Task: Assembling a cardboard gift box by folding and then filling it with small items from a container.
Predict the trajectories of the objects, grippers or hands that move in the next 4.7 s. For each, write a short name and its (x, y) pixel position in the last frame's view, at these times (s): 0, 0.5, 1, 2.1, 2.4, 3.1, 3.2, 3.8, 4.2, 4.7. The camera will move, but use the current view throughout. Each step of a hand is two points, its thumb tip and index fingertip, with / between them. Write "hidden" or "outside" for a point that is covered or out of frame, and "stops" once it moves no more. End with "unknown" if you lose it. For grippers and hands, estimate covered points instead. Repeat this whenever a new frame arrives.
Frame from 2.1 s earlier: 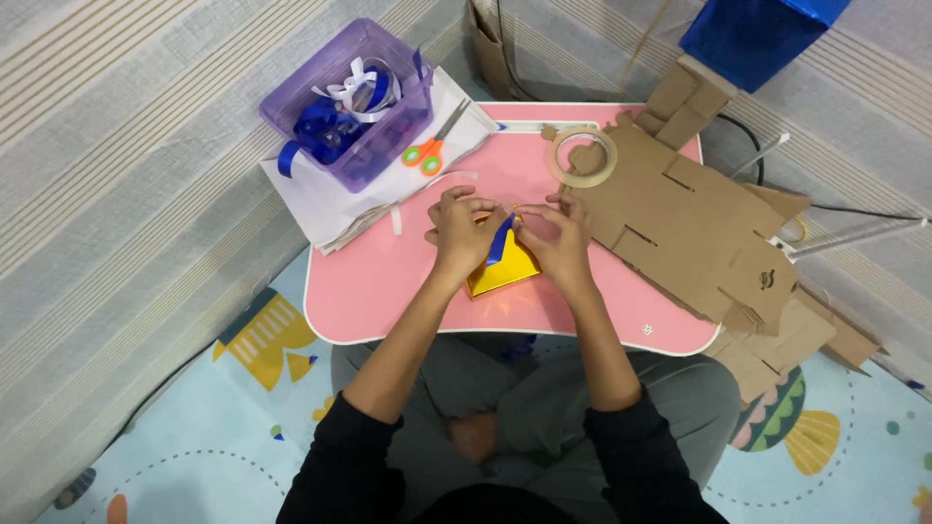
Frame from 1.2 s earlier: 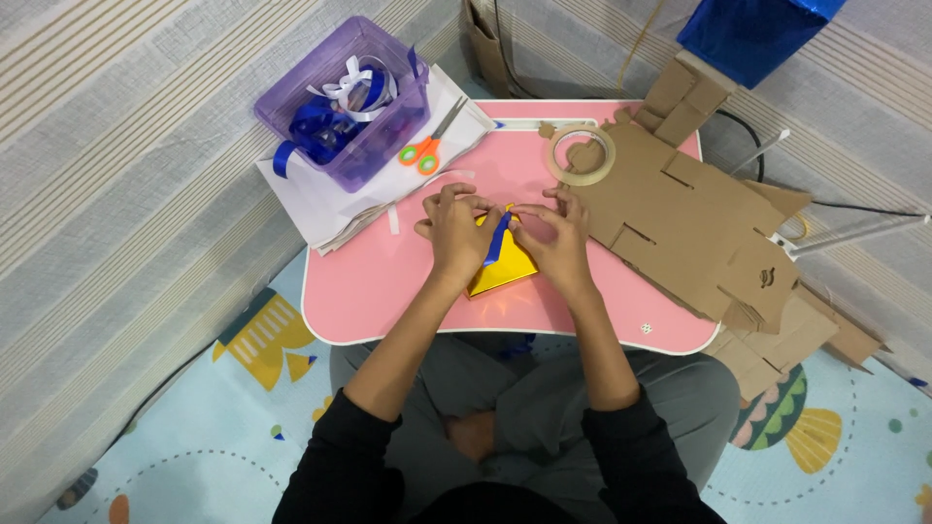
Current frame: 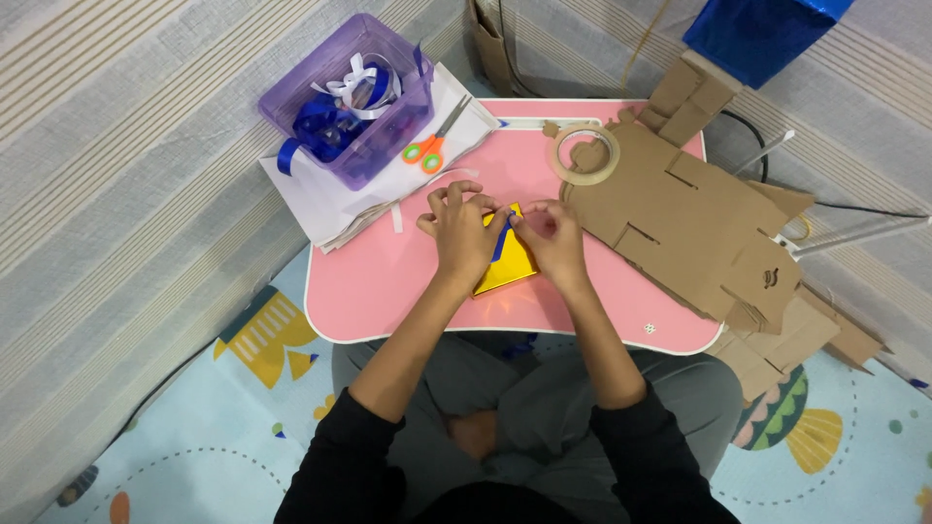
gold gift box with blue ribbon: (504, 253) (508, 253) (506, 254) (504, 251) (504, 253) (507, 255) (507, 255) (509, 251) (497, 276) (495, 304)
left hand: (504, 213)/(501, 212) (506, 213)/(502, 212) (506, 214)/(500, 212) (503, 216)/(495, 211) (509, 214)/(499, 210) (503, 216)/(495, 216) (502, 215)/(495, 216) (503, 213)/(496, 216) (462, 246)/(461, 212) (478, 316)/(441, 248)
right hand: (511, 222)/(522, 211) (519, 225)/(524, 212) (518, 225)/(520, 213) (526, 226)/(526, 213) (514, 219)/(525, 213) (519, 223)/(522, 220) (519, 224)/(525, 221) (524, 236)/(534, 225) (502, 276)/(523, 237) (524, 312)/(545, 264)

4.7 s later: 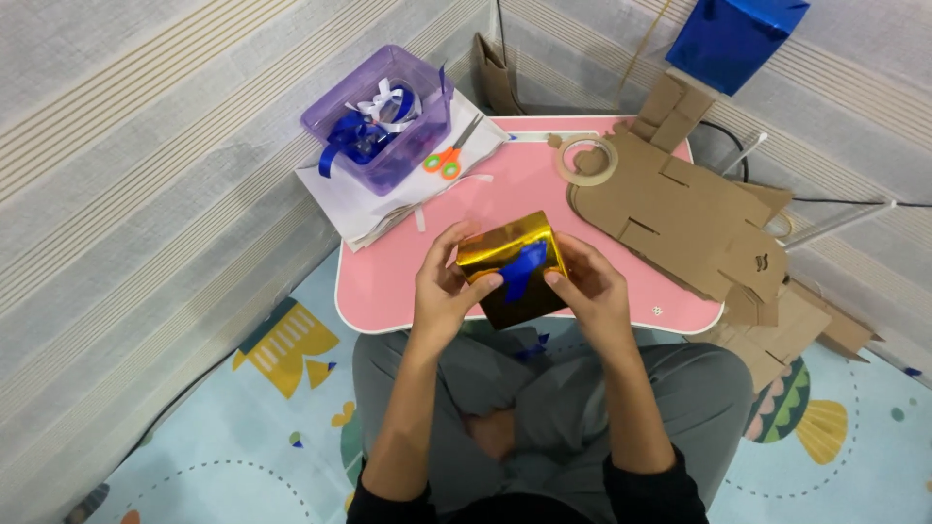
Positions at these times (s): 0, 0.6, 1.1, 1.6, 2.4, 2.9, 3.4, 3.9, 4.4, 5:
gold gift box with blue ribbon: (514, 269) (722, 233) (800, 270) (818, 273) (673, 143) (647, 145) (644, 133) stops
brown cardboard box blank: (676, 215) (676, 215) (674, 234) (670, 236) (638, 245) (626, 244) stops
roll of tape: (587, 159) (587, 159) (587, 159) (587, 159) (587, 159) (587, 159) (587, 159) (587, 159) (537, 176) (538, 130)
left hand: (499, 279)/(466, 220) (527, 281)/(526, 263) (682, 199)/(702, 179) (697, 204)/(712, 179) (663, 227)/(668, 208) (577, 247)/(595, 234) (513, 257)/(529, 246) (511, 261)/(524, 253) (519, 217)/(528, 194) (531, 161)/(539, 152)
right hand: (540, 277)/(557, 235) (753, 251)/(773, 221) (825, 298)/(840, 282) (842, 304)/(864, 277) (688, 157)/(724, 114) (649, 133)/(667, 119) (651, 133)/(663, 114) (654, 130)/(668, 113) (661, 214)/(662, 206) (696, 260)/(694, 250)

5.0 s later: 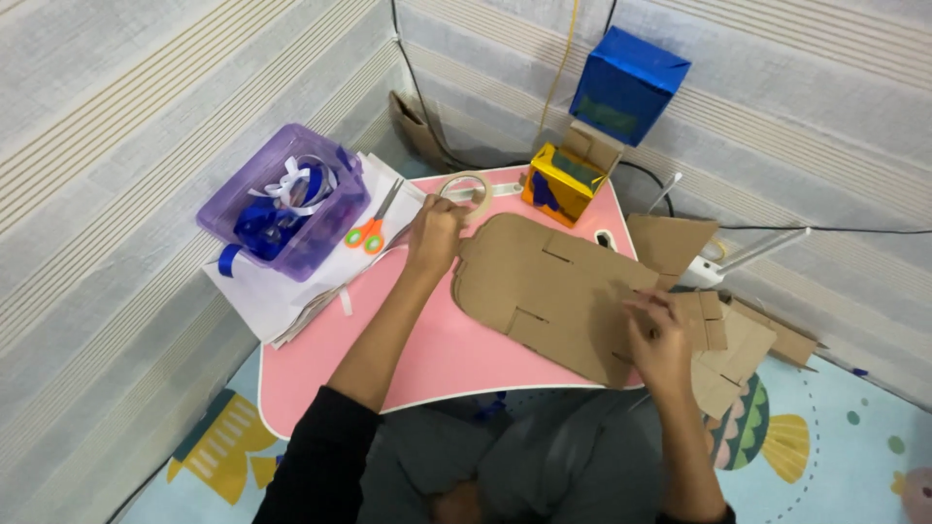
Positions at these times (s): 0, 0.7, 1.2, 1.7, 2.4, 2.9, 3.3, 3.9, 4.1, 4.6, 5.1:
brown cardboard box blank: (568, 298) (571, 292) (572, 296) (574, 293) (433, 352) (414, 340) (424, 361) (440, 354) (435, 354) (426, 357) (426, 356)
roll of tape: (465, 196) (481, 184) stops
left hand: (465, 224)/(470, 214) (467, 240)/(461, 247) (481, 259)/(480, 239) (479, 262)/(474, 244) (375, 362)/(332, 325) (364, 358)/(351, 335) (372, 382)/(339, 355) (409, 411)/(395, 370) (420, 411)/(398, 362) (380, 378)/(380, 343) (380, 374)/(366, 337)
right hand: (629, 315)/(626, 304) (672, 348)/(691, 333) (661, 337)/(689, 333) (674, 341)/(707, 331) (513, 433)/(538, 412) (562, 404)/(562, 384) (511, 366)/(513, 340) (485, 370)/(501, 325) (475, 375)/(484, 326) (472, 350)/(475, 319) (473, 352)/(480, 310)

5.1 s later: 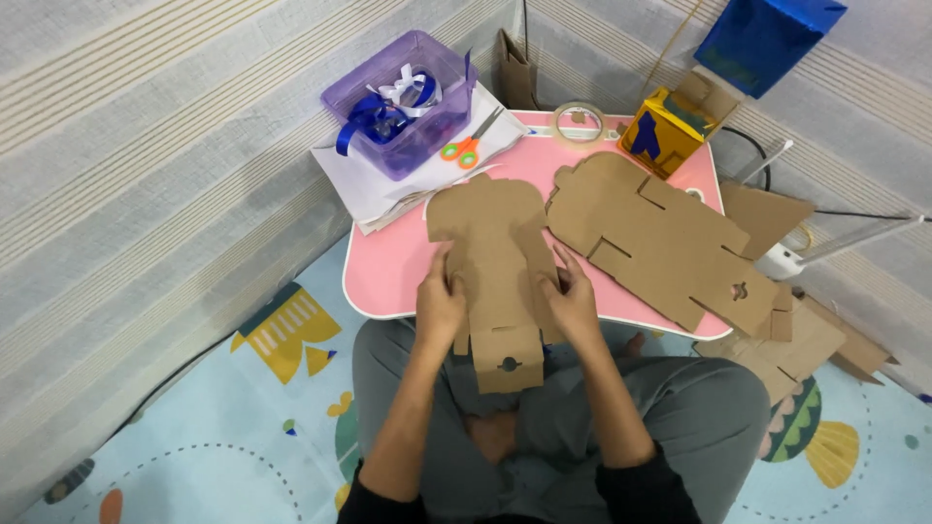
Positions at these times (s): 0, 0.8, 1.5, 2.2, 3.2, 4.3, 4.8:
brown cardboard box blank: (498, 277) (485, 266) (488, 247) (484, 247) (521, 232) (510, 218) (502, 235)
left hand: (455, 281)/(446, 245) (429, 350)/(452, 323) (470, 317)/(447, 283) (474, 302)/(458, 287) (509, 342)/(496, 301) (450, 289)/(434, 240) (444, 318)/(468, 288)
right hand: (542, 283)/(554, 246) (566, 349)/(537, 323) (527, 305)/(548, 267) (524, 302)/(529, 280) (594, 302)/(593, 297) (543, 372)/(539, 342) (552, 358)/(548, 317)

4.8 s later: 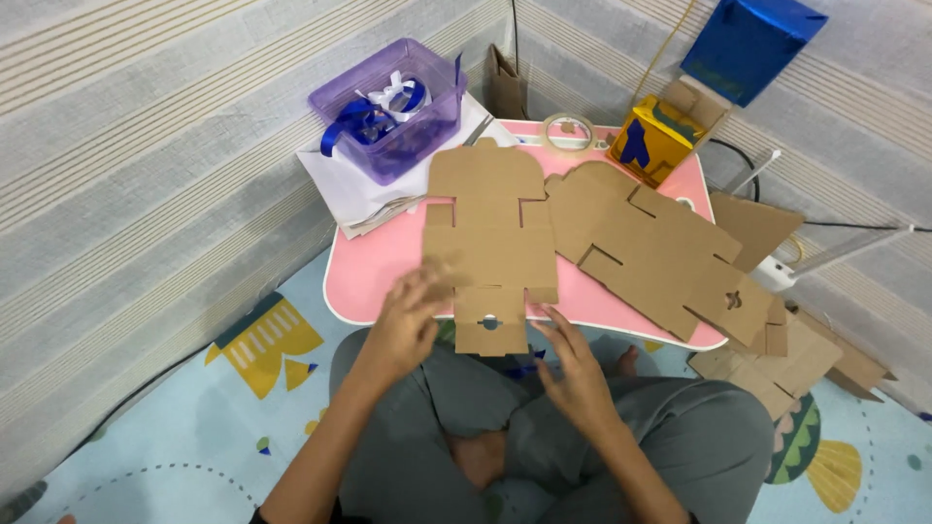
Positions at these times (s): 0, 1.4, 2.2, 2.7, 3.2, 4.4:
brown cardboard box blank: (491, 240) (482, 222) stops
left hand: (429, 324)/(455, 293) (474, 298)/(473, 253) (465, 289)/(463, 278) (465, 294)/(445, 298) (468, 295)/(463, 279) (470, 294)/(459, 294)
right hand: (540, 367)/(536, 325) (503, 288)/(508, 252) (504, 287)/(506, 284) (503, 285)/(509, 289) (503, 283)/(517, 293) (501, 296)/(501, 291)

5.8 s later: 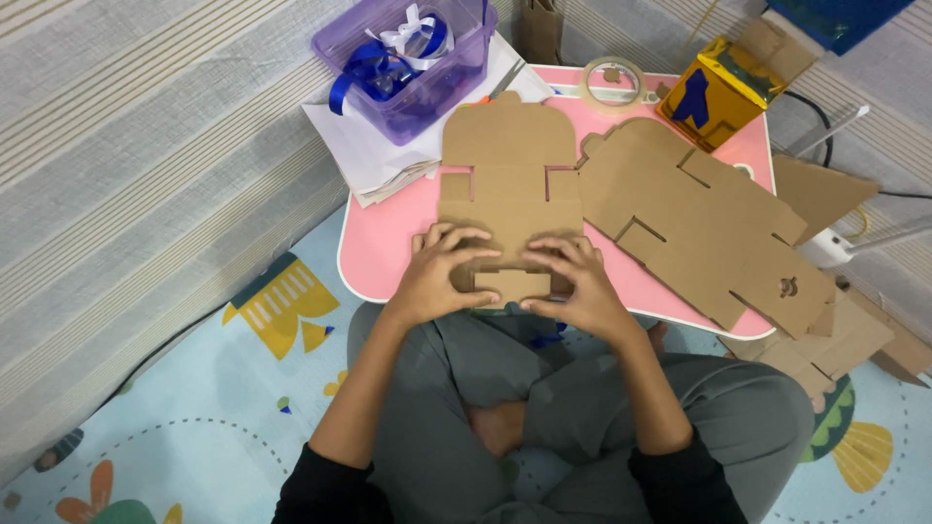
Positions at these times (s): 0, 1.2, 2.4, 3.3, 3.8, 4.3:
brown cardboard box blank: (510, 201) (514, 209) (510, 206) (506, 214) (507, 211) (505, 222)
left hand: (497, 301)/(498, 260) (461, 253)/(439, 227) (496, 292)/(500, 225) (513, 278)/(508, 238) (509, 269)/(516, 234) (431, 275)/(444, 245)
right hand: (521, 305)/(516, 252) (529, 347)/(518, 311) (512, 281)/(524, 237) (518, 279)/(520, 258) (521, 288)/(525, 249) (582, 293)/(570, 261)

